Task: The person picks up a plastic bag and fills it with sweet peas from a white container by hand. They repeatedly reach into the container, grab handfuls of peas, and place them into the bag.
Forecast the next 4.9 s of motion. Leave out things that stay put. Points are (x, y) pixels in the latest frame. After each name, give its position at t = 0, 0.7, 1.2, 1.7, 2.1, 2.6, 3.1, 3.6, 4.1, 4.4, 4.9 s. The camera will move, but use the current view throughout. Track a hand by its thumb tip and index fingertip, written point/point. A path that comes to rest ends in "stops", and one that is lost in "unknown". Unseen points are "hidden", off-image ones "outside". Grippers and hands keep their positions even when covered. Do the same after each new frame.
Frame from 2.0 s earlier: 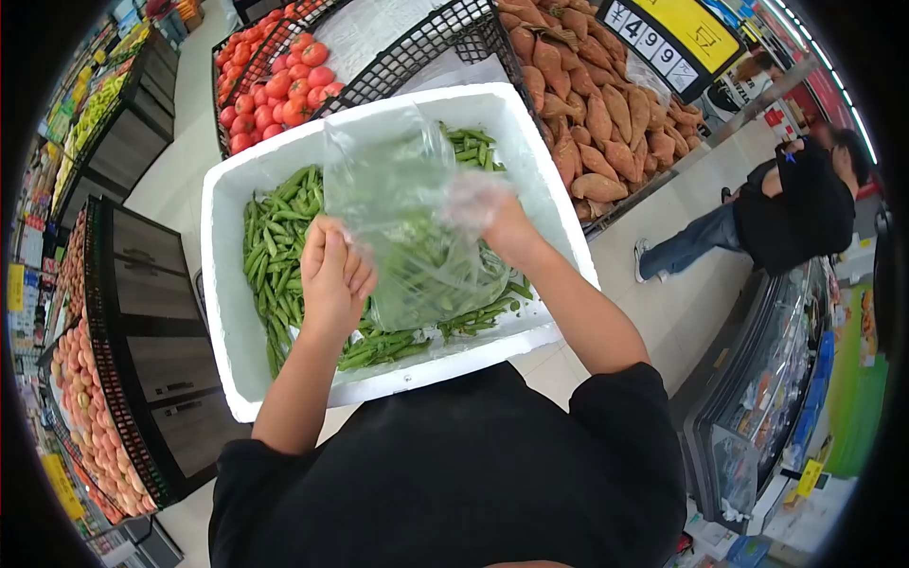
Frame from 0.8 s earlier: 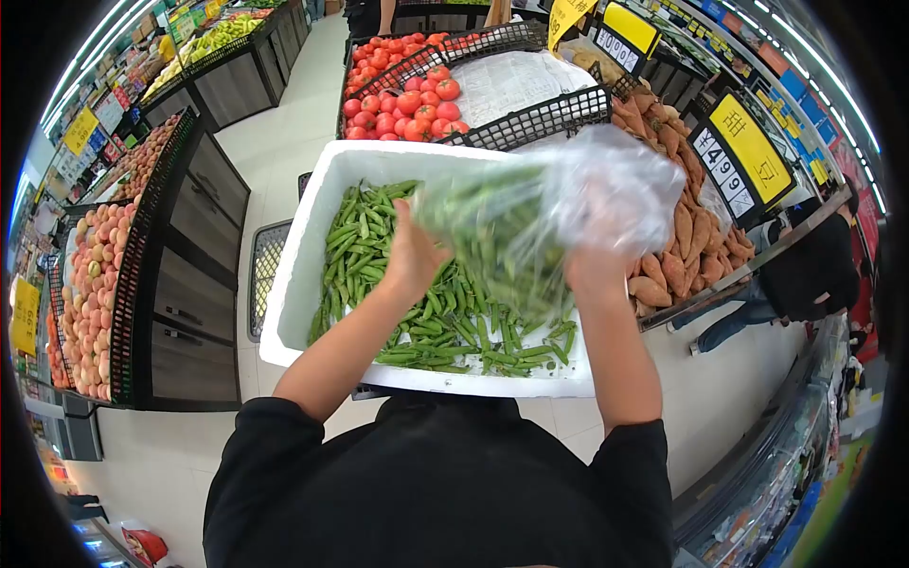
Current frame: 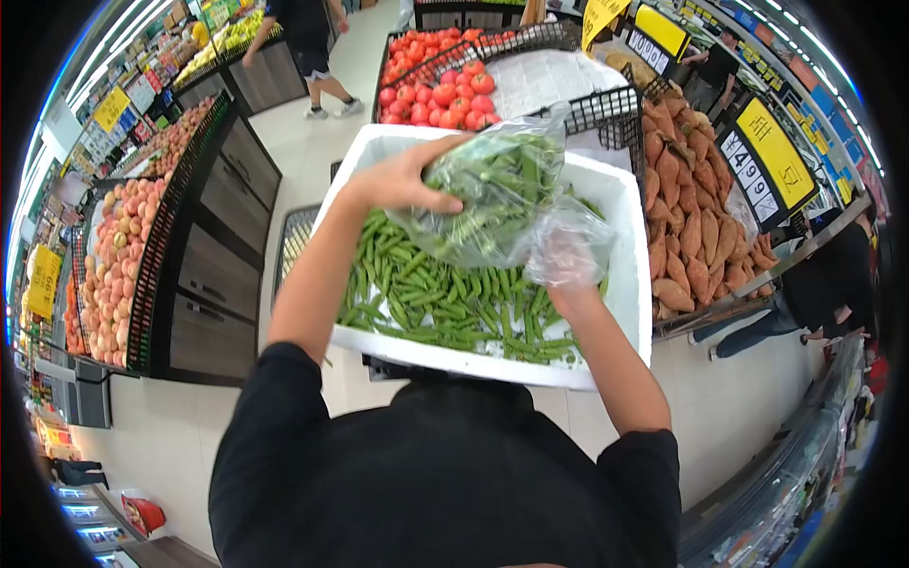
clear plastic bag: (500, 199) (468, 260) (457, 260) (459, 261) (479, 223) (498, 203) (519, 182) (547, 159) (467, 200) (489, 251) (453, 277)
batch of green pea pods: (490, 192) (462, 246) (453, 261) (456, 266) (464, 280) (475, 316) (475, 316) (475, 316) hidden hidden hidden
left hand: (457, 203)/(470, 130) (465, 225)/(491, 189) (398, 216)/(394, 215) (380, 197)/(375, 204) (345, 129)/(348, 124) unknown
right hand: (549, 244)/(548, 223) (537, 206)/(533, 207) (529, 215)/(532, 237) (539, 212)/(547, 242) (621, 135)/(622, 175) unknown

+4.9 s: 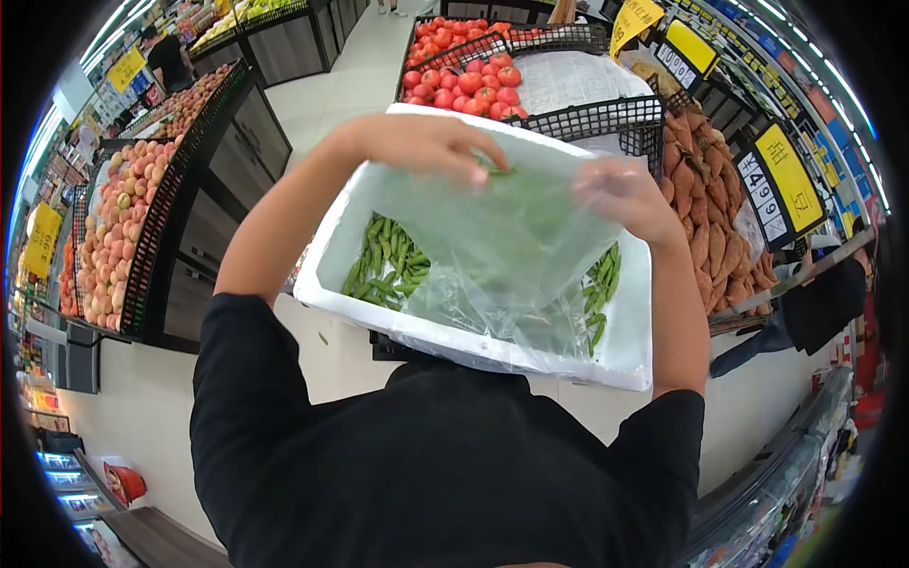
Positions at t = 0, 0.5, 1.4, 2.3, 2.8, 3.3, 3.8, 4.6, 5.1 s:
clear plastic bag: (490, 256) (489, 298) (557, 180) (532, 170) (518, 167) (476, 144) (450, 178) (489, 193) (520, 196)
left hand: (485, 180)/(498, 168) (419, 294)/(453, 266) (519, 221)/(535, 184) (515, 246)/(521, 177) (503, 228)/(500, 215) (388, 126)/(391, 127) (399, 123)/(398, 120) (455, 154)/(446, 150) (527, 264)/(532, 253)
right hand: (585, 195)/(578, 190) (641, 202)/(594, 171) (599, 130)/(586, 133) (523, 215)/(515, 206) (516, 201)/(514, 215) (551, 215)/(548, 201) (514, 300)/(520, 257) (563, 207)/(571, 224) (530, 204)/(522, 214)

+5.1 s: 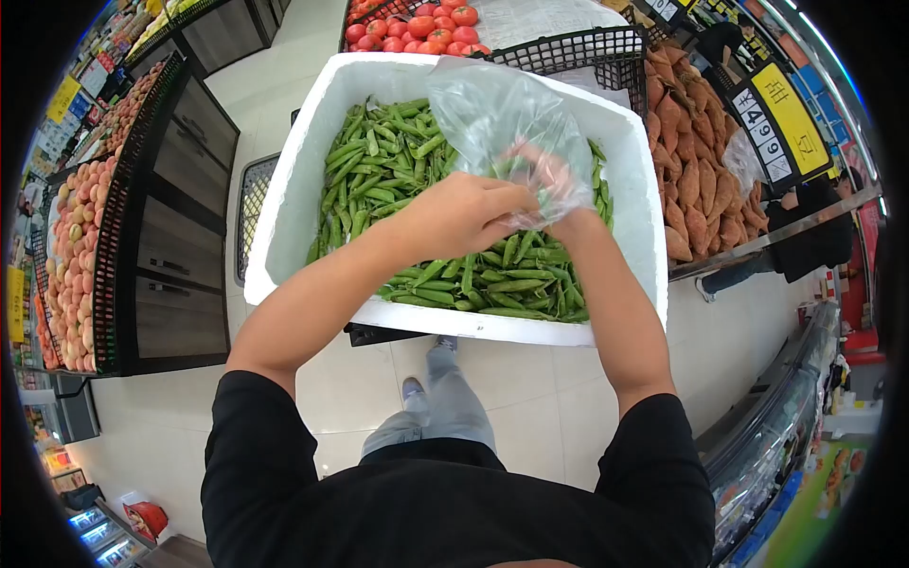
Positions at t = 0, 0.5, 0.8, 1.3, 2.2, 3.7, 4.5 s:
clear plastic bag: (504, 135) (521, 171) (476, 139) (474, 145) (485, 155) outside (331, 210)
left hand: (525, 220)/(530, 205) (482, 124)/(495, 135) (400, 76)/(415, 78) (392, 75)/(410, 78) (507, 197)/(505, 226) unknown
right hand: (515, 145)/(506, 157) (553, 135)/(553, 123) (488, 196)/(483, 177) (475, 306)/(449, 263) (555, 135)/(543, 128) unknown

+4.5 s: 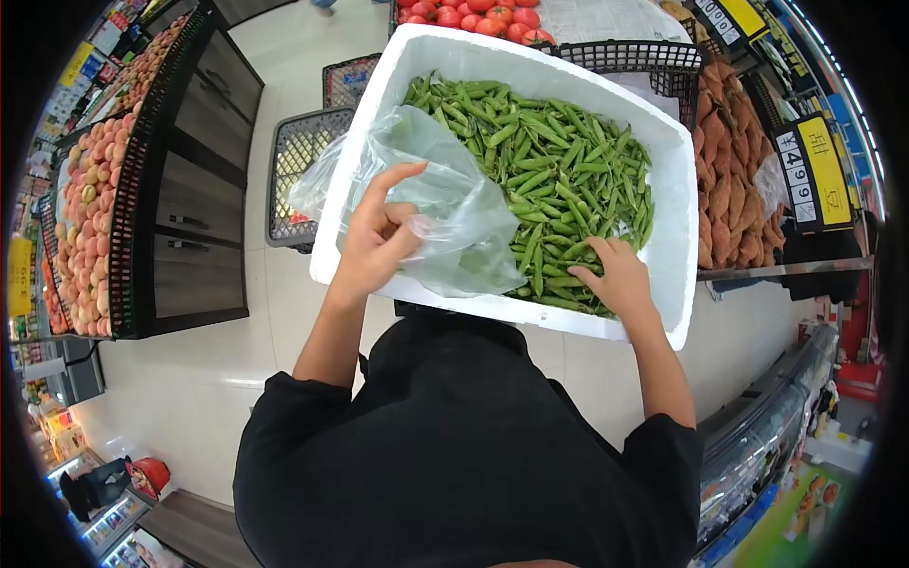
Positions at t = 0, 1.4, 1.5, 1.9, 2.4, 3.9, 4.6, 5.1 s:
clear plastic bag: (433, 206) (429, 198) (436, 201) (409, 183) (445, 230) (451, 223) stops
handful of green pea pods: hidden hidden hidden hidden hidden hidden (583, 250) (599, 236)
left hand: (418, 223)/(414, 164) (336, 145)/(344, 131) (354, 159)/(361, 148) (288, 147)/(289, 137) (322, 164)/(322, 151) (311, 158)/(311, 148) stops
right hand: (577, 270)/(591, 242) (517, 265)/(507, 233) (517, 256)/(508, 231) (533, 175)/(533, 167) (585, 236)/(599, 201) (564, 282)/(577, 221) (577, 268)/(581, 229) (598, 254)/(609, 222)

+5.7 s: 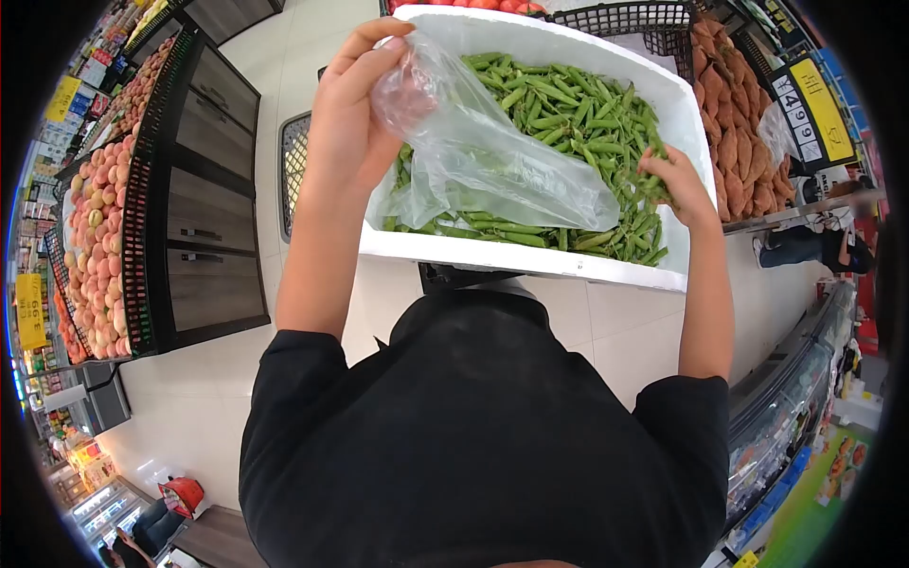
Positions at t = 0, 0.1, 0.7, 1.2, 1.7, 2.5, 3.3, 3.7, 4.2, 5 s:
clear plastic bag: (476, 156) (487, 155) (500, 149) (490, 123) (488, 117) (480, 113) (483, 112) (494, 112) (527, 158) (484, 106)
handful of green pea pods: (650, 182) (675, 165) hidden hidden hidden hidden hidden hidden hidden hidden
handful of green pea pods: hidden hidden hidden hidden hidden (592, 181) (646, 135) (711, 132) (611, 110) (514, 117)
left hand: (389, 41)/(399, 22) (419, 31)/(435, 16) (619, 186)/(638, 191) (362, 1)/outside (337, 34)/(345, 16) (344, 29)/(349, 14) (352, 33)/(362, 16) (380, 40)/(399, 18) (536, 95)/(545, 36) (405, 17)/outside
right hand: (645, 160)/(646, 161) (673, 153)/(665, 151) (517, 117)/(491, 132) (583, 116)/(561, 92) (571, 212)/(595, 142) (583, 192)/(591, 146) (624, 140)/(630, 128) (724, 122)/(721, 103) (623, 71)/(599, 60) (520, 146)/(533, 135)

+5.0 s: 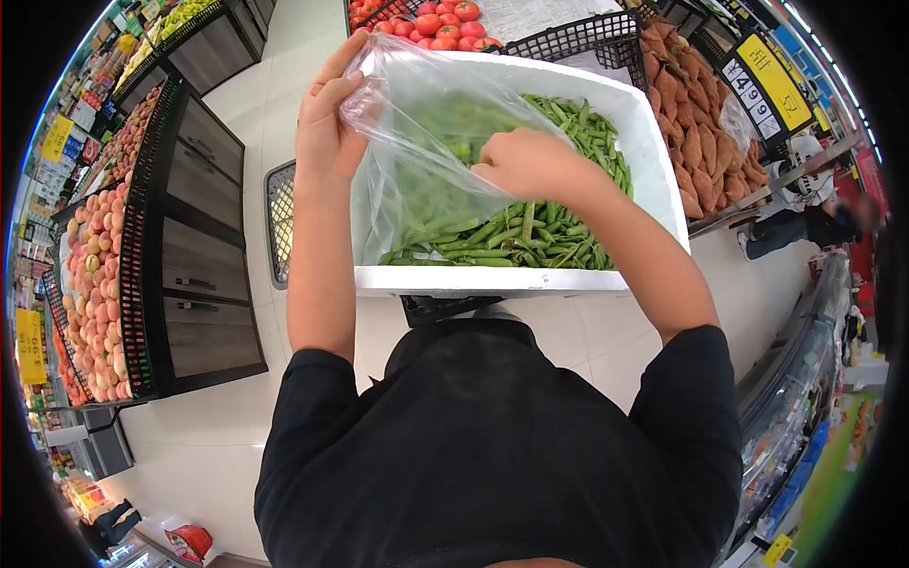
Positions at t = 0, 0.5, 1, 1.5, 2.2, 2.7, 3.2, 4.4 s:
clear plastic bag: (433, 142) (447, 142) (444, 133) (444, 139) (437, 140) (439, 144) (440, 144) (469, 134)
handful of green pea pods: hidden hidden hidden hidden hidden (529, 217) (530, 213) (665, 77)
left hand: (358, 73)/(362, 35) (331, 105)/(337, 59) (325, 103)/(323, 62) (321, 103)/(316, 64) (316, 101)/(310, 65) (317, 100)/(309, 64) (324, 99)/(316, 63) (411, 92)/(422, 46)
right hand: (472, 175)/(486, 163) (570, 201)/(578, 160) (520, 223)/(540, 166) (530, 211)/(536, 163) (512, 239)/(506, 186) (525, 245)/(515, 194) (528, 236)/(516, 196) (691, 67)/(660, 48)

